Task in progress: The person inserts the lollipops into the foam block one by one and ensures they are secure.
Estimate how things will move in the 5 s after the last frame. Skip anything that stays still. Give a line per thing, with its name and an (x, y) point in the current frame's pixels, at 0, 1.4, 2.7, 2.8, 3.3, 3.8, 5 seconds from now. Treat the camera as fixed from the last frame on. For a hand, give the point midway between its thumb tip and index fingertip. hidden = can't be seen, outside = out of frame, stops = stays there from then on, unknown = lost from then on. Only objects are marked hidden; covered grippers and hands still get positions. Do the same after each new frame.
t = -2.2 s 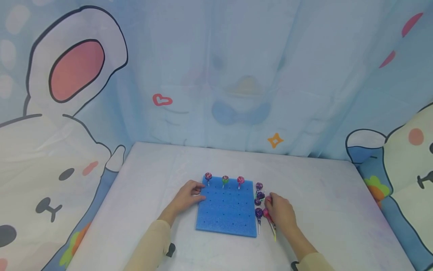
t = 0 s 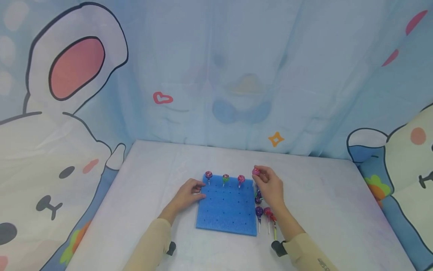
pink lollipop: (256, 173) (249, 175) (251, 179) stops
right hand: (265, 170) (259, 171) (262, 175) (262, 176) (261, 177) (261, 178) (280, 181)

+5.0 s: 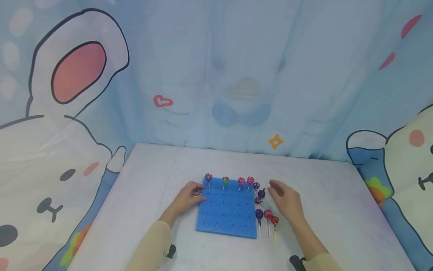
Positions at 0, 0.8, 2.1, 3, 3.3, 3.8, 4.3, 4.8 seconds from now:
red lollipop with yellow stick: (275, 223) (275, 223) (276, 220) (274, 204) (266, 196) (244, 195) (225, 193) (216, 188)
right hand: (279, 183) (287, 201) (285, 218) (284, 199) (277, 193) (254, 190) (236, 188) (228, 184)

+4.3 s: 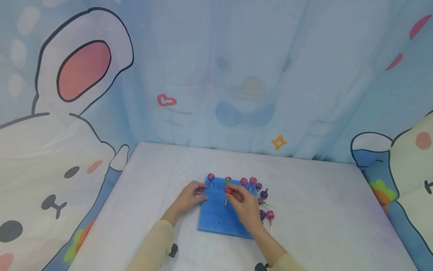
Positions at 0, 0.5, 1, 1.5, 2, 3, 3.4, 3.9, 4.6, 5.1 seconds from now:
red lollipop with yellow stick: (228, 193) (218, 188) (216, 186) (214, 186) stops
right hand: (238, 188) (230, 184) (227, 182) (225, 182) (223, 184) (224, 183) (228, 185) (242, 198) (275, 208) (285, 212)

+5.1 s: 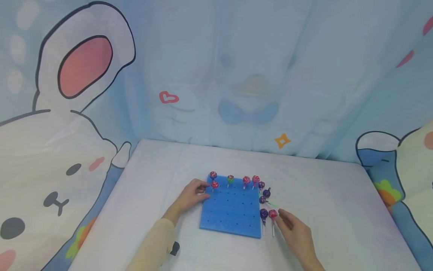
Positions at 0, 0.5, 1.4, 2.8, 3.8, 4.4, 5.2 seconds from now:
pink lollipop with white stick: (273, 216) (273, 216) (273, 214) (280, 188) (238, 184) (235, 183) (235, 184)
right hand: (288, 211) (286, 213) (284, 212) (290, 185) (249, 180) stops

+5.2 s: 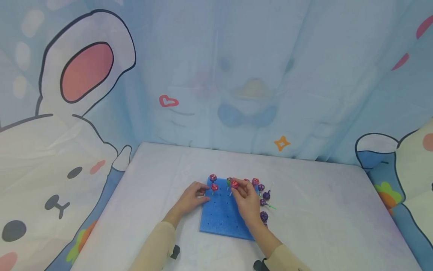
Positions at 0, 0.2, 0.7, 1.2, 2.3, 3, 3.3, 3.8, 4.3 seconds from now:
right hand: (245, 183) (245, 183) (247, 183) (244, 184) (242, 187) (247, 189) (253, 193) (266, 198) (278, 210)

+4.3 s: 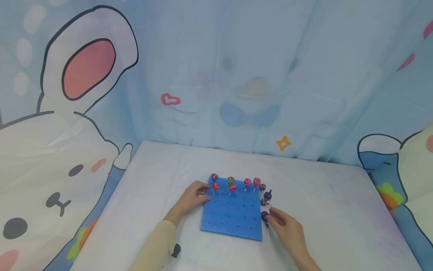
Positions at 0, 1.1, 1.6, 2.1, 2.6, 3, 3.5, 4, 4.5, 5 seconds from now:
purple lollipop with white stick: (265, 218) (267, 216) (267, 216) (267, 215) (267, 210) (266, 201) (261, 193) (254, 190) stops
right hand: (279, 210) (277, 212) (277, 213) (277, 211) (277, 206) (275, 197) (269, 188) (263, 184) stops

